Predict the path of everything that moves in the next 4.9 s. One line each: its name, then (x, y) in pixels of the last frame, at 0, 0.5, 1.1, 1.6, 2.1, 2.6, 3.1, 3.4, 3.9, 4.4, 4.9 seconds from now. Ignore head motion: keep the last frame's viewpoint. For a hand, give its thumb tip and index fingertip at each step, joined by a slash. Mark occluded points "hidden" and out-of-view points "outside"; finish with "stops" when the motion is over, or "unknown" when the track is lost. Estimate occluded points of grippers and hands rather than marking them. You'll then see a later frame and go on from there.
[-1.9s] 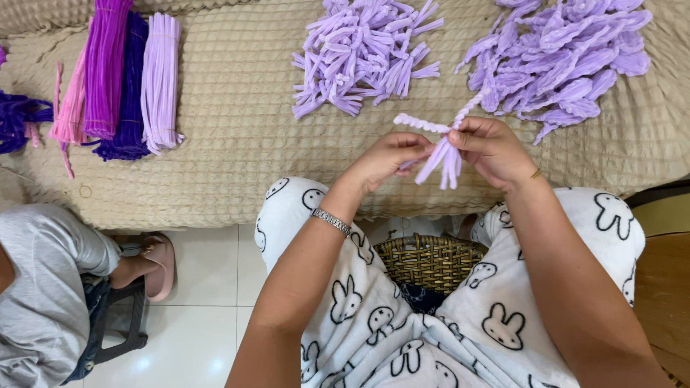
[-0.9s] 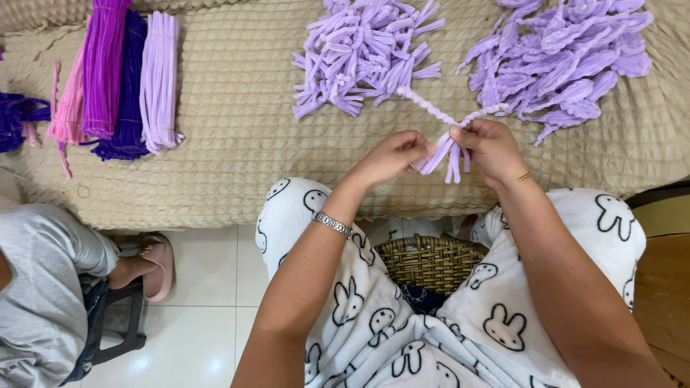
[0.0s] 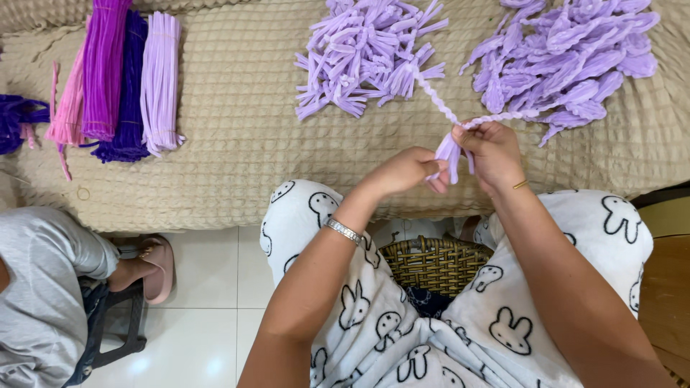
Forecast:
lavender pipe cleaner petal: (453, 140) (441, 143) (426, 128) (409, 116) (404, 117) (405, 114) (414, 117) (408, 114) (420, 122) (418, 127) (424, 129)
left hand: (445, 162)/(450, 177) (446, 158)/(442, 157) (435, 135)/(438, 136) (423, 118)/(427, 107) (417, 110)/(421, 106) (414, 106)/(422, 104) (424, 114)/(426, 105) (419, 108)/(421, 102) (434, 125)/(441, 116) (421, 127)/(422, 124) (427, 119)/(428, 118)
right hand: (452, 127)/(459, 125) (440, 134)/(451, 123) (442, 128)/(450, 117) (434, 139)/(431, 148) (428, 145)/(434, 140) (434, 142)/(438, 138) (436, 137)/(432, 152) (444, 147)/(431, 135) (438, 140)/(438, 130) (440, 135)/(434, 132) (424, 146)/(414, 156)

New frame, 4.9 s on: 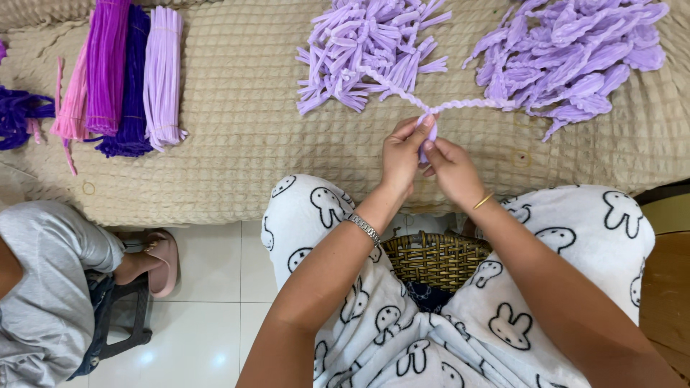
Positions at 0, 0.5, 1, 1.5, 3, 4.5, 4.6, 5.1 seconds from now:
lavender pipe cleaner petal: (427, 125) (436, 123) (428, 129) (422, 125) (421, 135) (424, 150) (424, 149) (444, 135)
left hand: (430, 115)/(431, 114) (441, 115)/(439, 114) (432, 118)/(428, 119) (421, 110)/(422, 119) (423, 125)/(418, 125) (437, 133)/(433, 128) (441, 135)/(435, 130) (437, 131)/(444, 115)
right hand: (427, 143)/(417, 152) (436, 136)/(429, 145) (433, 138)/(422, 155) (427, 141)/(416, 149) (481, 129)/(471, 99) (419, 153)/(416, 156) (416, 149)/(407, 156) (443, 141)/(447, 148)

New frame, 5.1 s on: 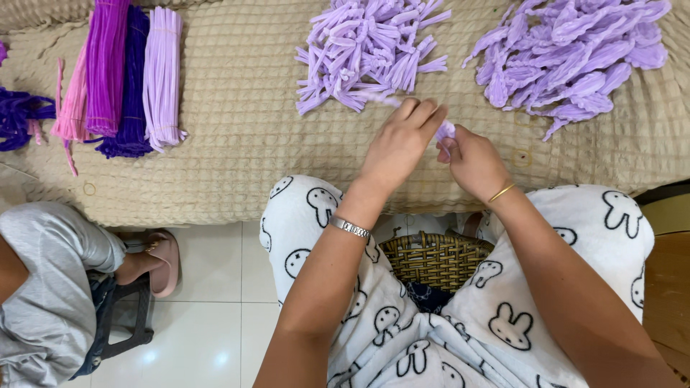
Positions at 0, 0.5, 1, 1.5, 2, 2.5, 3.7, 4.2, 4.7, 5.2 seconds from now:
lavender pipe cleaner petal: (444, 133) (431, 143) (435, 142) (435, 137) (404, 123) (445, 155) (449, 172) (438, 149) (428, 143) (422, 139)
left hand: (437, 129)/(443, 113) (428, 127)/(426, 122) (434, 121)/(433, 126) (437, 111)/(438, 121) (411, 107)/(427, 121) (473, 160)/(473, 175) (472, 182)/(470, 206) (469, 147)/(479, 140) (460, 130)/(484, 102) (449, 128)/(437, 135)
right hand: (444, 139)/(448, 146) (425, 144)/(419, 160) (422, 152)/(423, 160) (430, 150)/(427, 166) (450, 130)/(454, 119) (437, 130)/(439, 144) (429, 146)/(430, 146) (492, 101)/(491, 93) (445, 147)/(431, 156) (444, 143)/(442, 166)

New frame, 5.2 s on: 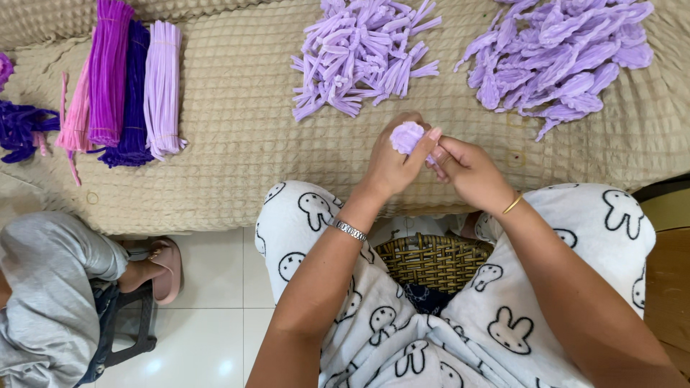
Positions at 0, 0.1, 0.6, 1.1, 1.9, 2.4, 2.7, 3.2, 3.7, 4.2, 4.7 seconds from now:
lavender pipe cleaner petal: (413, 143) (417, 143) (415, 141) (415, 143) (418, 144) (413, 136) (412, 135) (411, 131) (414, 128) (431, 157) (429, 166)
left hand: (438, 132)/(427, 139) (438, 134)/(427, 156) (435, 135)/(434, 149) (437, 136)/(434, 156) (441, 134)/(435, 171) (433, 127)/(427, 153) (431, 137)/(421, 160) (431, 132)/(424, 149) (435, 135)/(425, 155) (444, 168)/(444, 173) (448, 180)/(443, 184)
right hand: (435, 147)/(434, 169) (433, 150)/(432, 173) (434, 163)/(432, 168) (434, 156)/(436, 169) (432, 156)/(424, 176) (425, 157)/(422, 177) (425, 154)/(427, 174) (417, 161)/(433, 163) (428, 153)/(442, 168) (444, 132)/(445, 127) (442, 146)/(434, 146)

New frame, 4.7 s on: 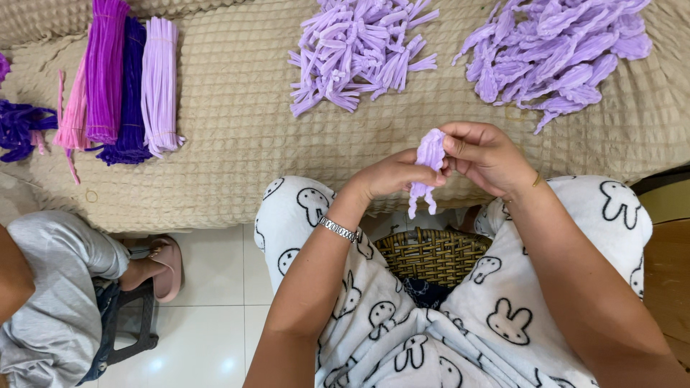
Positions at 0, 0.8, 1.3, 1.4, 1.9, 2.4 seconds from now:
lavender pipe cleaner petal: (428, 162) (439, 176) (429, 148) (418, 134) (407, 123) (395, 117)
left hand: (447, 175)/(442, 180) (452, 189)/(446, 200) (449, 154)/(446, 171) (435, 140)/(429, 159) (428, 129)/(418, 150) (417, 119)/(412, 139)
right hand: (441, 141)/(433, 142) (448, 140)/(456, 170) (464, 119)/(442, 146) (454, 127)/(437, 140) (423, 153)/(434, 163) (434, 140)/(432, 141)

